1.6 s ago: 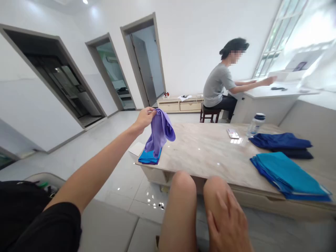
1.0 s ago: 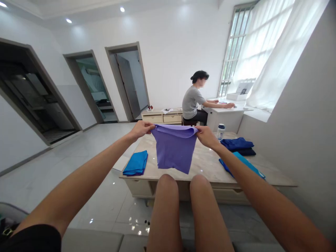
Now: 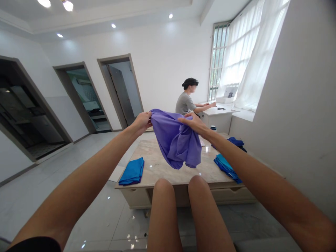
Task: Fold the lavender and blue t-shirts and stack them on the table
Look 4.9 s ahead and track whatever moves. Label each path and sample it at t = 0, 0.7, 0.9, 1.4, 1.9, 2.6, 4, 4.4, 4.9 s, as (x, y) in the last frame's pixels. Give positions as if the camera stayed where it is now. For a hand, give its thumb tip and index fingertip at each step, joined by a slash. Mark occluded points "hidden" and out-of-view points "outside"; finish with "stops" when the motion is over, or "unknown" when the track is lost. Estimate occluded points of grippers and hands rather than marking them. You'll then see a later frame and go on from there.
lavender printed t-shirt: (177, 139) (178, 136) (165, 163) (127, 166) (144, 169) (177, 143) (175, 152) (168, 149) (191, 158)
left hand: (155, 112)/(153, 115) (116, 116)/(117, 116) (126, 119)/(128, 119) (126, 101)/(123, 107) (105, 114)/(105, 121) (142, 123)/(140, 126) (171, 134)/(170, 135) (151, 123)/(150, 127) (183, 148)/(181, 144)
right hand: (180, 120)/(182, 118) (213, 126)/(207, 126) (202, 139)/(198, 138) (137, 165)/(137, 156) (174, 124)/(172, 125) (204, 114)/(204, 112) (184, 163)/(182, 152) (189, 140)/(188, 141) (188, 126)/(183, 125)

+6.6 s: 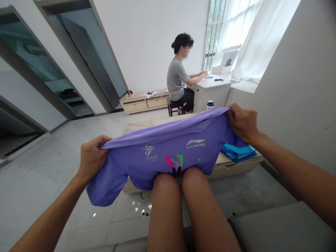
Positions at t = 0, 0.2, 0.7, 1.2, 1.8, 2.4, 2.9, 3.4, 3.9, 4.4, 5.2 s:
lavender printed t-shirt: (171, 150) (169, 153) (175, 157) (170, 159) (172, 159) (171, 152) (171, 151) (165, 156) (166, 158) (167, 155) (167, 153)
left hand: (114, 144)/(115, 146) (128, 132)/(127, 135) (162, 151)/(160, 146) (158, 159)/(156, 152) (157, 150)/(154, 145) (156, 132)/(151, 129) (156, 160)/(156, 154) (149, 161)/(149, 159) (151, 154)/(150, 150) (152, 161)/(151, 156) (153, 163)/(153, 156)
right hand: (225, 111)/(223, 112) (200, 111)/(201, 112) (181, 147)/(183, 141) (181, 155)/(181, 149) (184, 145)/(184, 140) (178, 129)/(179, 125) (190, 160)/(188, 154) (203, 145)/(201, 144) (199, 130)/(200, 131) (196, 131)/(198, 131) (184, 146)/(183, 142)

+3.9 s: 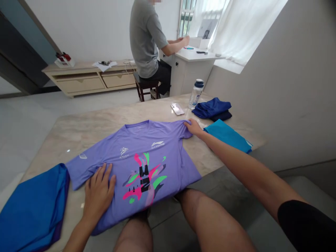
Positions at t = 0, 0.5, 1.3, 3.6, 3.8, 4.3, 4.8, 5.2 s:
lavender printed t-shirt: (142, 172) (142, 171) (143, 171) (175, 219) (175, 219) (165, 173) (150, 166) (139, 169)
left hand: (112, 176)/(111, 165) (115, 189)/(113, 176) (118, 193)/(116, 177) unknown
right hand: (184, 123)/(185, 123) (182, 125)/(185, 125) (168, 150)/(165, 142) (191, 169)/(184, 159) (192, 159)/(186, 155) (184, 148)/(183, 140) (167, 116)/(167, 114) (172, 126)/(169, 126)

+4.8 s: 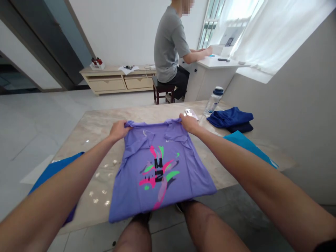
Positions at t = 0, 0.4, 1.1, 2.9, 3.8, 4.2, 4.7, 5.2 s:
lavender printed t-shirt: (159, 168) (150, 169) (165, 204) (169, 186) (150, 214) (130, 222) (125, 218) (130, 206)
left hand: (132, 127)/(129, 127) (123, 139)/(123, 135) (137, 187)/(139, 180) (214, 182)/(208, 174) (175, 184)/(172, 181) (157, 191)/(157, 191) (124, 206)/(124, 211) (112, 198)/(113, 201)
right hand: (181, 120)/(181, 118) (185, 130)/(182, 130) (189, 166)/(185, 162) (221, 164)/(217, 166) (175, 152)/(175, 153) (158, 153)/(157, 153) (138, 155)/(137, 160) (147, 163)/(142, 161)

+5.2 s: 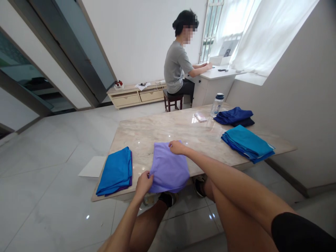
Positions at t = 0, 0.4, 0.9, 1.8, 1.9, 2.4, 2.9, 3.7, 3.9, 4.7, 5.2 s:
lavender printed t-shirt: (169, 168) (168, 166) (168, 166) (180, 141) (178, 144) (172, 149) (180, 151) (181, 161) stops
left hand: (151, 174)/(152, 176) (155, 163)/(152, 159) (164, 150)/(159, 154) (172, 136)/(159, 129) (171, 138)/(162, 132) (159, 146)/(155, 147) (164, 138)/(161, 142) (177, 166)/(176, 157) (178, 165)/(179, 159) (163, 177)/(165, 178) (158, 175)/(156, 177)
right hand: (172, 149)/(168, 149) (184, 156)/(185, 157) (177, 155)/(181, 155) (196, 125)/(197, 122) (194, 129)/(193, 124) (186, 134)/(185, 134) (191, 130)/(195, 137) (201, 170)/(198, 166) (203, 167)/(201, 165) (197, 149)/(197, 149) (190, 155)/(195, 152)

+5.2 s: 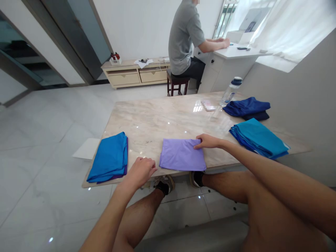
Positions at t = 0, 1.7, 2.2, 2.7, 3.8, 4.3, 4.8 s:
lavender printed t-shirt: (183, 154) (251, 132) (253, 136) (250, 137) stops
left hand: (155, 168)/(153, 170) (184, 166)/(179, 166) (191, 161)/(185, 160) (195, 165)/(193, 169) (130, 162)/(131, 160) (113, 163)/(113, 165) (116, 162)/(114, 164)
right hand: (193, 149)/(198, 146) (272, 137)/(267, 137) (284, 151)/(285, 145) (241, 137)/(238, 129) (180, 141)/(179, 144) (167, 143)/(166, 145) (161, 154)/(164, 158)

